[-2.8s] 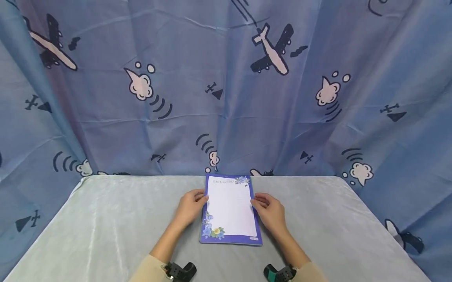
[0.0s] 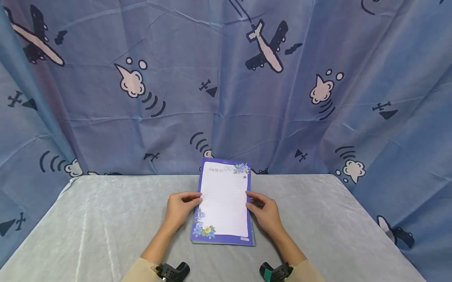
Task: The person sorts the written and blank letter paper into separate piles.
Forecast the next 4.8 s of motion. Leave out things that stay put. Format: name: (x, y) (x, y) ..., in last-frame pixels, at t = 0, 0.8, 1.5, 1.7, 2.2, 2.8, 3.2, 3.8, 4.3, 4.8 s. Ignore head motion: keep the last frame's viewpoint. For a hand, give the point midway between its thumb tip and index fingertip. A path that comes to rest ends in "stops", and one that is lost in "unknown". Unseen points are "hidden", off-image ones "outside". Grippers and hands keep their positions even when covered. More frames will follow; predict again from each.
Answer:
purple-bordered floral letter paper: (223, 200) (226, 204) (226, 206) (225, 206) (228, 208) (234, 202) (253, 192) (277, 190) (277, 196) (277, 201)
green-bordered floral letter paper: hidden hidden hidden hidden hidden (211, 209) (211, 209) (225, 208) stops
right hand: (254, 197) (256, 196) (257, 197) (257, 196) (256, 195) (262, 192) (281, 183) (306, 184) (305, 190) (304, 194)

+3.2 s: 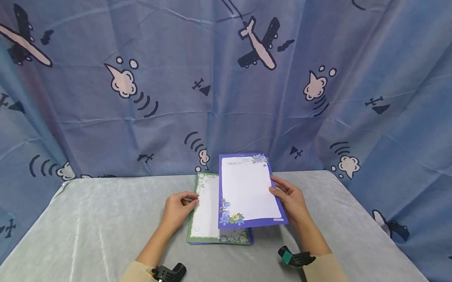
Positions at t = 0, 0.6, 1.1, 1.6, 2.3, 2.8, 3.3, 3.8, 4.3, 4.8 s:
purple-bordered floral letter paper: (249, 190) (273, 188) (273, 193) (274, 199) (275, 203) stops
right hand: (277, 181) (302, 181) (301, 187) (300, 191) (301, 195) (300, 196) (300, 197) (292, 190) (260, 191) (249, 196)

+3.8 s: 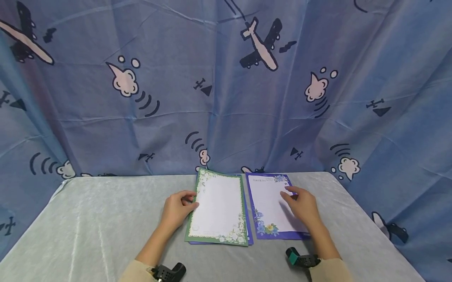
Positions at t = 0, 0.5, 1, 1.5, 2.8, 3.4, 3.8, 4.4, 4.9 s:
left hand: (205, 199) (205, 198) (204, 197) (203, 195) (207, 197) (207, 195) (207, 196) (205, 193) (203, 190)
right hand: (292, 191) (260, 191) (249, 197) (249, 199) (251, 197) stops

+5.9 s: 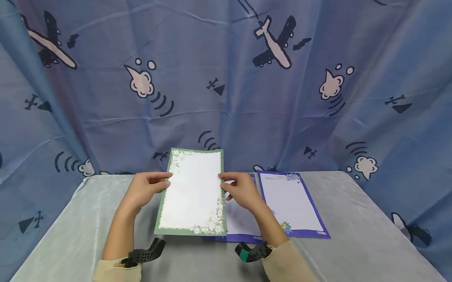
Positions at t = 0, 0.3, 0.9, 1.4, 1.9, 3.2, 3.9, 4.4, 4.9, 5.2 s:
green-bordered floral letter paper: (194, 190) (182, 190) (174, 198) (176, 203) (179, 204) (177, 206) stops
purple-bordered floral letter paper: (238, 215) (238, 215) (238, 215) (238, 215) (238, 215) (238, 215) (238, 215) (238, 215) (238, 215) (242, 206)
left hand: (178, 178) (167, 178) (163, 184) (167, 191) (169, 195) (170, 198) (181, 196) (217, 196) (222, 195) (223, 201)
right hand: (226, 181) (215, 179) (206, 188) (207, 195) (209, 195) (207, 195) (228, 193) (257, 190) (268, 197) (268, 198)

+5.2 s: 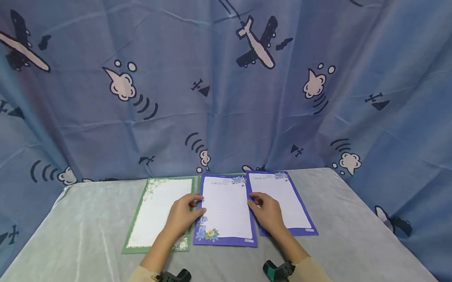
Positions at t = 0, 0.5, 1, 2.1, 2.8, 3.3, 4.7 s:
purple-bordered floral letter paper: (225, 208) (225, 208) (225, 208) (225, 207) (225, 205) (227, 205) (259, 190)
right hand: (257, 198) (255, 200) (256, 200) (254, 201) (255, 198) (258, 197) (291, 176)

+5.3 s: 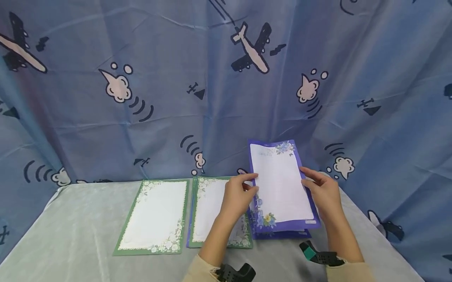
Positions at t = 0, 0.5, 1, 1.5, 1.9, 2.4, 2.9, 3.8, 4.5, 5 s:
purple-bordered floral letter paper: (280, 186) (280, 192) (277, 199) (273, 205) stops
left hand: (265, 180) (266, 188) (260, 197) (258, 204) (260, 206) (258, 199) (232, 193) (207, 204) (203, 202) (203, 203)
right hand: (311, 174) (310, 179) (307, 187) (301, 195) (298, 197) (297, 197) (297, 197) (294, 198) (256, 193) (245, 204)

